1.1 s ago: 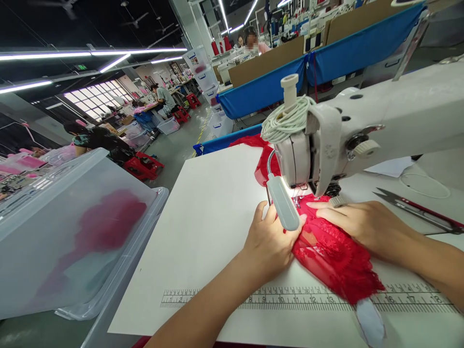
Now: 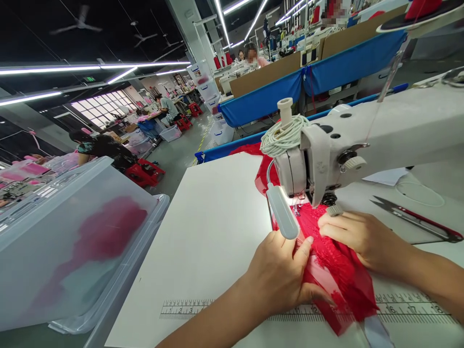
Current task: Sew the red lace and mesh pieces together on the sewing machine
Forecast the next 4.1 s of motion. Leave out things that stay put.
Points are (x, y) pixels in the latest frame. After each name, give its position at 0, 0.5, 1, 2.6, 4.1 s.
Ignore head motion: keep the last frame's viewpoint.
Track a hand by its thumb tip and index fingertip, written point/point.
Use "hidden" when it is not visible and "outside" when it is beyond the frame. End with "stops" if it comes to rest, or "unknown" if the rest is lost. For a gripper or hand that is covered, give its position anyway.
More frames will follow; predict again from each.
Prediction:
red lace and mesh garment: (332, 262) (333, 261) (333, 255) (329, 226) (325, 253)
left hand: (350, 318)/(307, 243) (345, 312)/(307, 241) (338, 296)/(304, 235) (300, 235)/(293, 241) (291, 246)/(302, 240)
right hand: (334, 234)/(327, 246) (327, 230)/(332, 245) (323, 230)/(323, 237) unknown

